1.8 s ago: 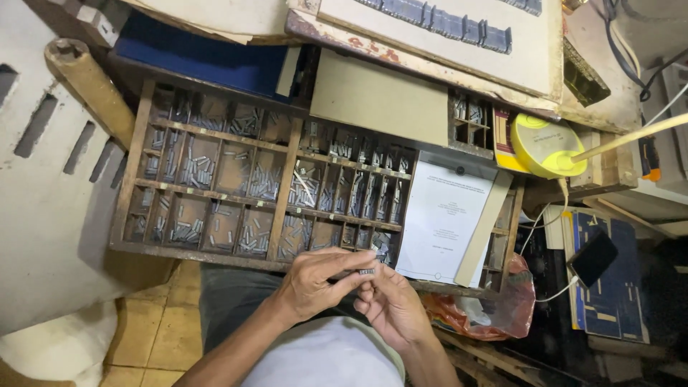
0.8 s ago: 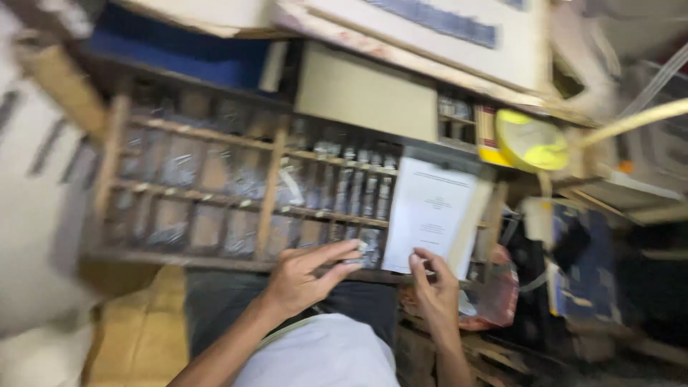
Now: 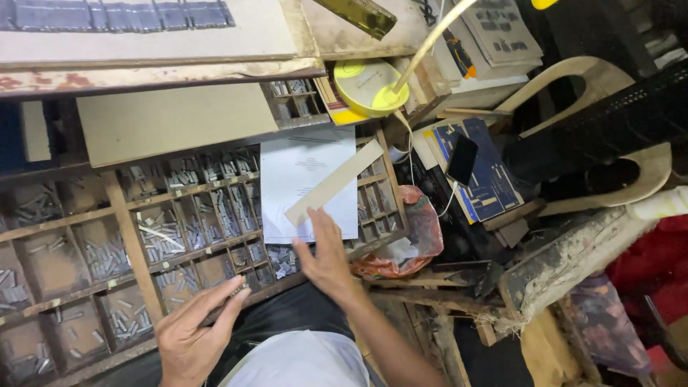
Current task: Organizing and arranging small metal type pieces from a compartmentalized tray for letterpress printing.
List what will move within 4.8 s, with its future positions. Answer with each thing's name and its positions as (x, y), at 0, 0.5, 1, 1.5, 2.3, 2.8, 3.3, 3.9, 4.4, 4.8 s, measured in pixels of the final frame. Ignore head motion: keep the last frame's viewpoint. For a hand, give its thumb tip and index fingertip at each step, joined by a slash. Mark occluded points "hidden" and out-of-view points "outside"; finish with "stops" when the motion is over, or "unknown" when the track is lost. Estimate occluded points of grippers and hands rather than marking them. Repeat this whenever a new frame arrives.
short row of metal type: (241, 288) (256, 282) (248, 283) (269, 295) (271, 310) (273, 305) (282, 304) (255, 296) (284, 285) (293, 281)
small metal type piece: hidden hidden (372, 228) (353, 260) (285, 292) (281, 275) (292, 282) (398, 243) hidden hidden
left hand: (244, 295)/(238, 279) (258, 297)/(256, 280) (252, 294)/(250, 279) (274, 304)/(270, 289) (274, 317)/(265, 296) (275, 310)/(266, 287) (283, 308)/(280, 288) (259, 302)/(259, 293) (284, 290)/(285, 280) (294, 288)/(293, 276)
right hand: (296, 241)/(308, 211) (367, 231)/(372, 237) (371, 232)/(370, 234) (358, 262)/(361, 254) (286, 305)/(275, 285) (289, 299)/(280, 274) (298, 298)/(287, 279) (399, 247)/(394, 243) (387, 225)/(384, 229) (378, 228)/(377, 222)

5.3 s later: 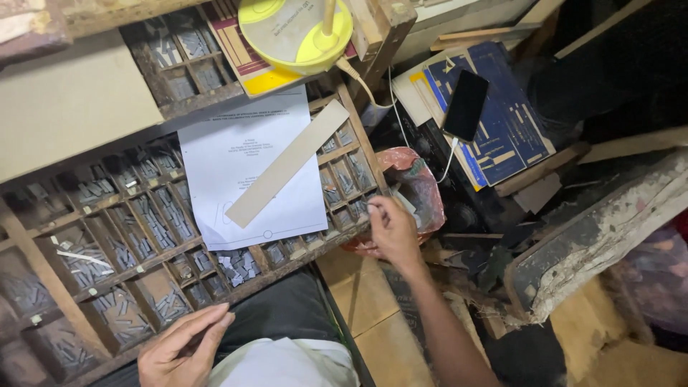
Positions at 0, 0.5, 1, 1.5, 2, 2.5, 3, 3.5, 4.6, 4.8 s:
small metal type piece: (371, 203) (364, 236) (361, 256) (368, 251) (367, 256) (365, 257) (375, 210) hidden hidden hidden
right hand: (369, 209)/(365, 205) (367, 248)/(364, 230) (363, 259)/(360, 247) (372, 254)/(366, 246) (372, 256)/(364, 249) (371, 256)/(362, 250) (375, 223)/(373, 215) (370, 220)/(360, 200) (381, 228)/(363, 209) (373, 214)/(364, 215)

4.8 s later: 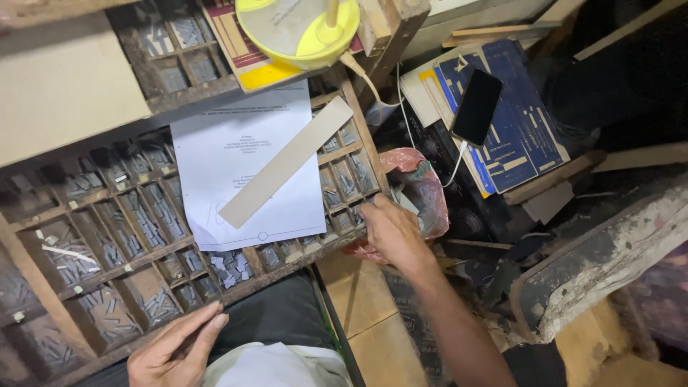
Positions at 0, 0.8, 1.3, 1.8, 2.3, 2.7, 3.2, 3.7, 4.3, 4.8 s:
short row of metal type: (219, 310) (209, 315) (209, 314) (210, 315) (213, 311) (210, 314) (204, 314) (209, 310) (205, 314) (306, 258)
small metal type piece: hidden (361, 201) (363, 226) (364, 227) (372, 207) hidden hidden hidden hidden hidden
small gray metal type piece: hidden hidden hidden hidden hidden hidden hidden (370, 208) (378, 211) (326, 252)
left hand: (218, 312)/(213, 296) (216, 313)/(209, 294) (218, 312)/(207, 292) (219, 313)/(208, 294) (220, 315)/(211, 293) (217, 315)/(211, 294) (210, 323)/(202, 297) (216, 318)/(209, 295) (212, 319)/(208, 296) (308, 281)/(310, 253)
right hand: (373, 217)/(363, 217) (368, 208)/(359, 204) (372, 236)/(367, 230) (373, 235)/(367, 229) (373, 217)/(368, 207) (374, 218)/(359, 203) (366, 213)/(365, 219) (375, 207)/(371, 207) (383, 212)/(380, 209) (337, 254)/(335, 248)

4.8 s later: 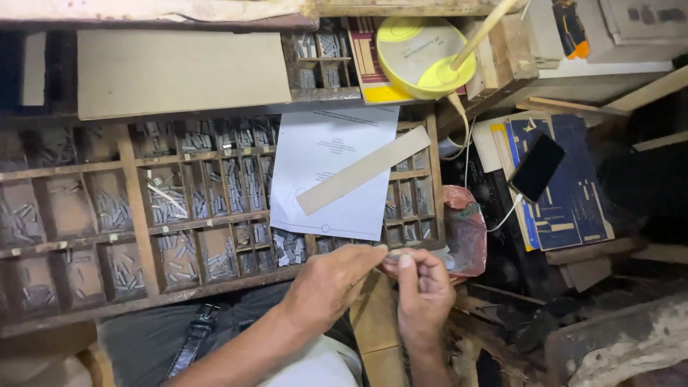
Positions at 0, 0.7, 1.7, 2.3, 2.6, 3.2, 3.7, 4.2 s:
short row of metal type: (381, 255) (364, 259) stops
small gray metal type piece: (393, 256) (377, 259) (369, 260) stops
left hand: (376, 276)/(387, 251) (360, 264)/(370, 253) (355, 265)/(365, 255) stops
right hand: (403, 260)/(402, 254) (390, 264)/(390, 258) (368, 268)/(372, 258) (364, 268)/(376, 256) (364, 268)/(377, 255) (366, 267)/(378, 255) (362, 269)/(373, 258) (364, 269)/(374, 261)

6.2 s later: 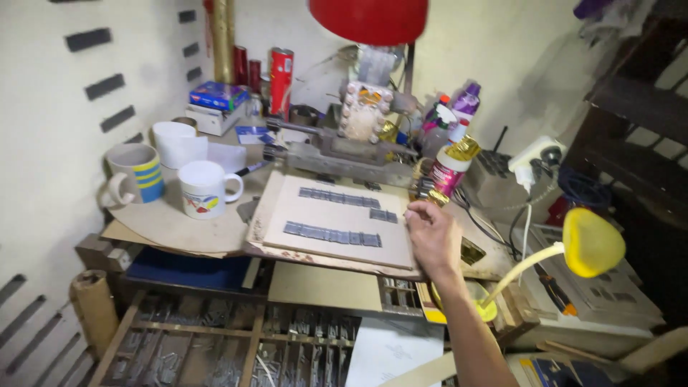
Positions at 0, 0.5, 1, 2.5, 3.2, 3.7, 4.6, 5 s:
short row of metal type: hidden hidden hidden outside (450, 318) (456, 302) stops
small gray metal type piece: (407, 215) (395, 207) (396, 223) (387, 247) stops
right hand: (410, 215)/(409, 210) (397, 207)/(399, 202) (395, 222)/(393, 215) outside (450, 326)/(450, 320) (455, 310)/(457, 304) (458, 308)/(459, 299) (459, 308)/(459, 299)

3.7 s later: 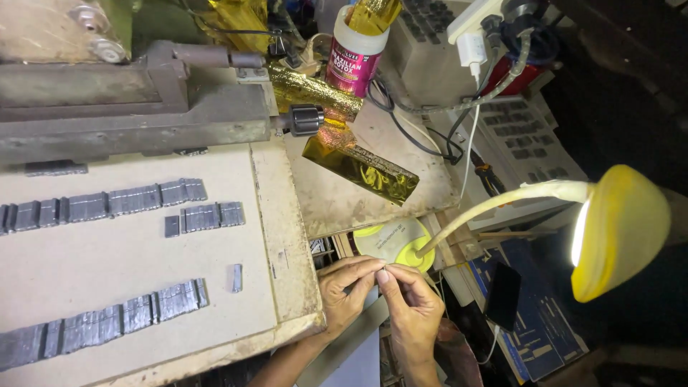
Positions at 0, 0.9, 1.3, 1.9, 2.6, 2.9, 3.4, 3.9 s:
short row of metal type: (381, 266) (382, 266) (381, 263) (375, 287) outside outside outside outside
small metal type piece: hidden hidden (386, 265) (404, 290) outside (428, 386) outside outside
left hand: (374, 270)/(384, 260) (381, 276)/(384, 264) (380, 274)/(381, 261) (372, 290)/(378, 278) outside outside outside outside
right hand: (380, 277)/(382, 267) (384, 277)/(384, 263) (385, 275)/(384, 262) (408, 289)/(406, 289) outside outside outside outside

